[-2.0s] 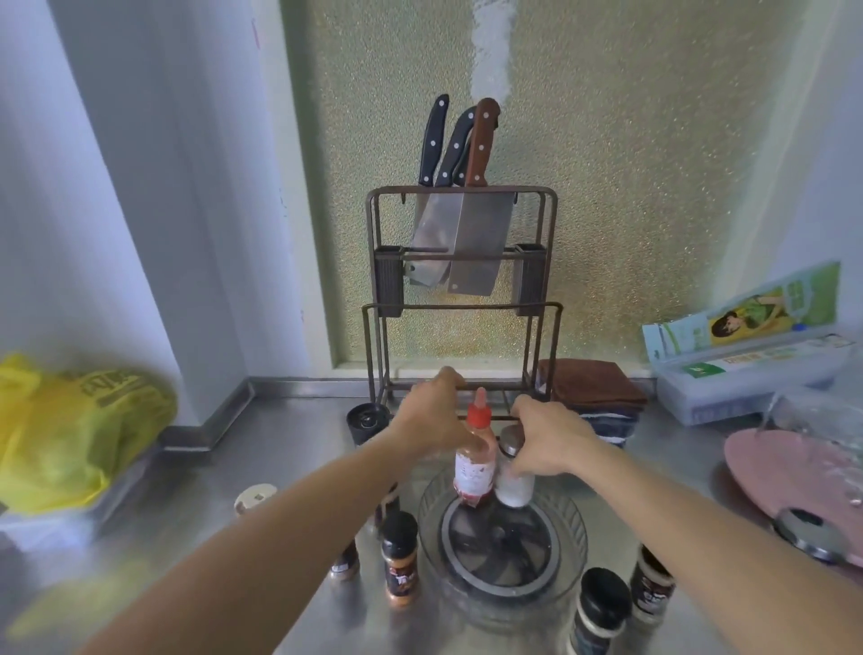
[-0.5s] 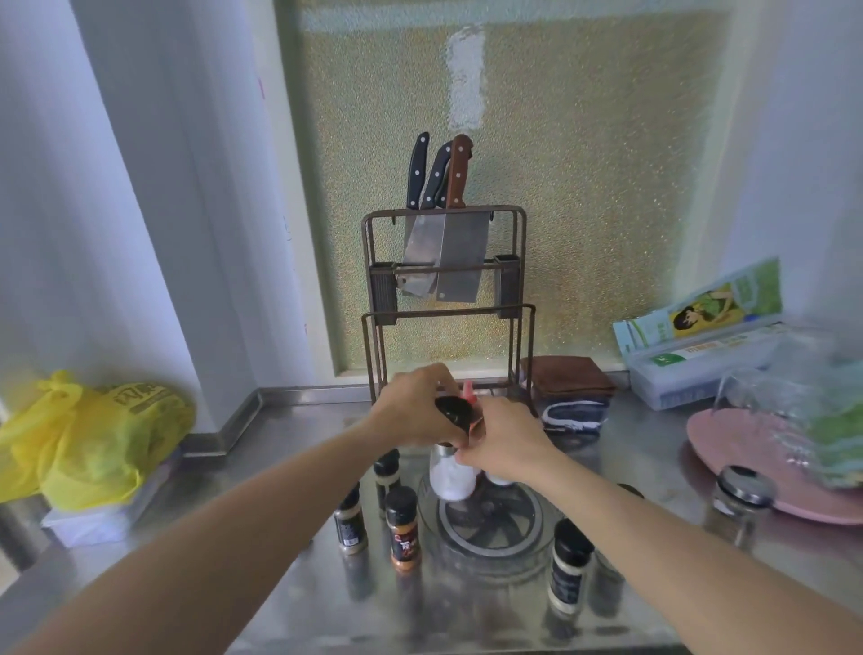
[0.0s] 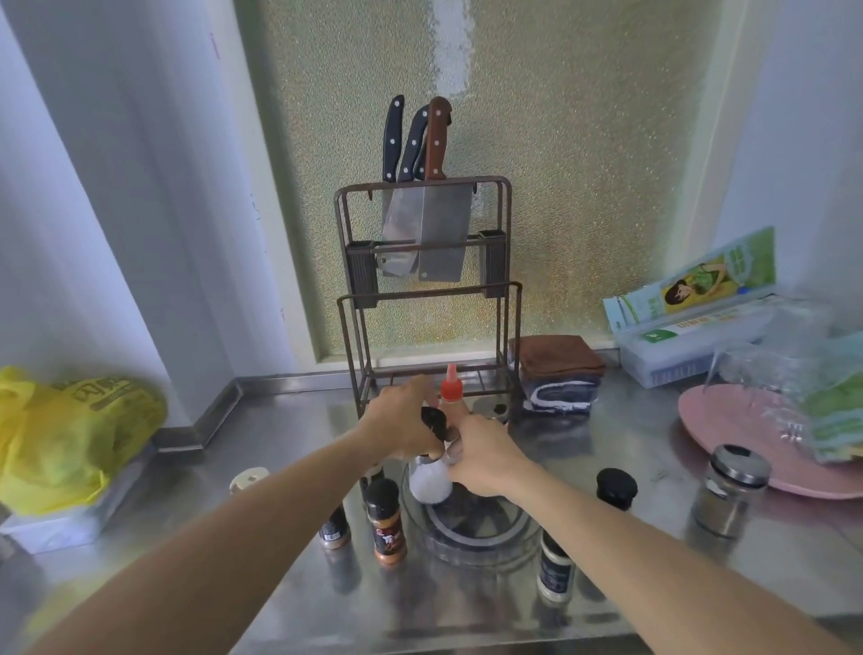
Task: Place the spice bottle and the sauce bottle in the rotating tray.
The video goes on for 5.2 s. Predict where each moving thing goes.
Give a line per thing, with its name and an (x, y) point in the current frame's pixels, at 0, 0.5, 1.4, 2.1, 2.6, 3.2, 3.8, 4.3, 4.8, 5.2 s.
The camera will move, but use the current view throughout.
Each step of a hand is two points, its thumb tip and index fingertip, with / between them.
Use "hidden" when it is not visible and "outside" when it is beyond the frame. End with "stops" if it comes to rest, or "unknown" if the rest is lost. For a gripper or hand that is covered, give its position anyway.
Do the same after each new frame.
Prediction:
steel-lidded glass shaker of brown spice: (728, 492) (728, 492) (658, 419) (513, 461) (503, 464) hidden hidden (531, 501) stops
white bottle with beige cap: (249, 482) (249, 482) (249, 482) (249, 482) (259, 512) (376, 420) (438, 501) (434, 508) (429, 518) (429, 518)
black-capped jar of pale spice with dark label: (554, 567) (554, 567) (554, 567) (554, 567) (554, 567) (554, 567) (554, 567) (554, 567) (553, 542) (473, 452)
black-capped spice jar with brown label: (615, 494) (615, 494) (615, 494) (615, 494) (615, 494) (615, 494) (615, 494) (615, 494) (607, 516) (507, 467)
left hand: (436, 452)/(434, 400) (572, 439)/(553, 401) (618, 461)/(579, 438) (323, 412)/(325, 409) (254, 535)/(263, 478) (387, 430)/(366, 374) (448, 502)/(433, 445) (480, 484)/(469, 434) (544, 534)/(561, 497) (482, 443)/(476, 386)
right hand: (456, 459)/(449, 432) (627, 419)/(622, 390) (630, 428)/(660, 376) (509, 471)/(520, 424) (501, 444)/(519, 397) (451, 461)/(454, 421) (515, 479)/(502, 450) (596, 469)/(585, 443) (606, 521)/(589, 481) (508, 461)/(503, 424)

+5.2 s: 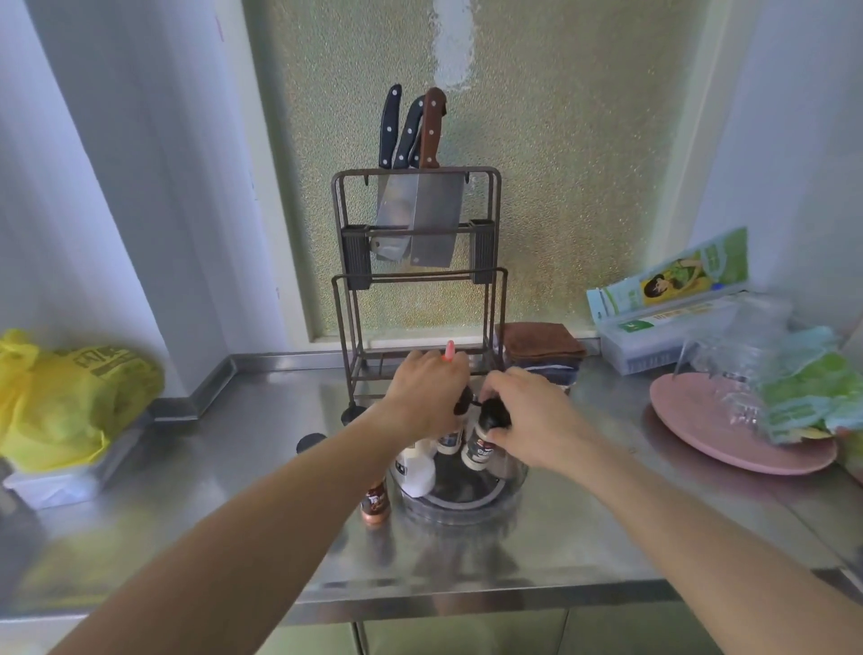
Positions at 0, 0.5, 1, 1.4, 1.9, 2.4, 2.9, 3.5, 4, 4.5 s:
black-capped jar of pale spice with dark label: (454, 421) (449, 439) (445, 424) stops
black-capped jar of tan spice: (311, 447) (311, 447) (311, 447) (316, 473) (392, 397) (459, 472) (442, 480) stops
black-capped jar of orange spice: (375, 501) (375, 501) (375, 501) (358, 498) (441, 462) (496, 468) (473, 478) (472, 489) stops
black-capped jar of beige spice: (353, 416) (353, 416) (353, 416) (353, 416) (353, 416) (353, 416) (361, 447) (361, 387) (514, 413) (501, 467)
left hand: (463, 413)/(460, 361) (453, 428)/(444, 392) (364, 377)/(357, 351) (320, 465)/(326, 431) (401, 394)/(392, 357) (467, 460)/(470, 434) (362, 383)/(386, 369) (369, 382)/(361, 355) (524, 402)/(520, 371) (516, 458)/(501, 424)
right hand: (486, 428)/(482, 395) (465, 415)/(466, 389) (459, 425)/(461, 387) (354, 472)/(353, 437) (437, 447)/(445, 408) (491, 454)/(489, 419) (480, 482)/(472, 435) (505, 435)/(493, 406) (539, 435)/(543, 407) (515, 482)/(512, 457)

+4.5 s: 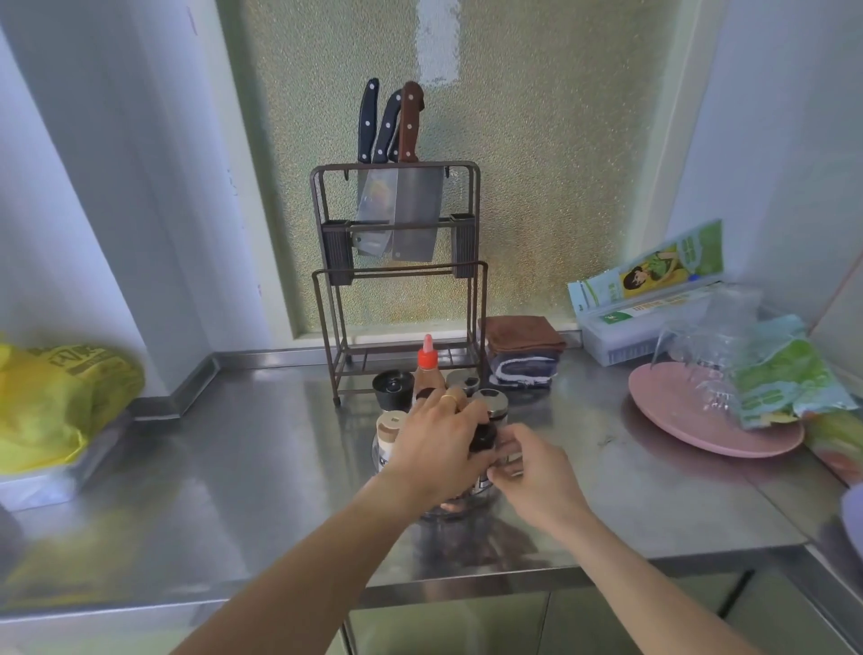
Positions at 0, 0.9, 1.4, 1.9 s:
sauce bottle with red nozzle cap: (427, 375) (427, 375) (361, 357) (215, 322)
steel-lidded glass shaker of white salt: (464, 385) (464, 385) (408, 373) (265, 338)
black-topped salt grinder: (394, 394) (394, 394) (332, 379) (188, 344)
steel-lidded glass shaker of brown spice: (492, 409) (492, 409) (378, 385) (213, 336)
white bottle with beige cap: (391, 436) (391, 436) (295, 424) (143, 369)
black-capped jar of pale spice with dark label: (425, 416) (425, 416) (364, 397) (219, 356)
black-capped spice jar with brown label: (453, 418) (453, 418) (390, 400) (241, 357)
black-capped jar of tan spice: (422, 471) (422, 471) (355, 454) (205, 402)
black-capped jar of orange spice: (453, 502) (453, 502) (356, 445) (196, 382)
black-capped jar of beige spice: (481, 456) (481, 455) (423, 442) (272, 390)
clear round rotating tray: (445, 486) (436, 476) (373, 465) (227, 412)
left hand: (494, 447)/(480, 415) (393, 489)/(384, 457) (320, 478)/(324, 436) (176, 429)/(192, 406)
right hand: (494, 471)/(491, 447) (503, 460)/(495, 444) (441, 449)/(429, 431) (292, 396)/(288, 388)

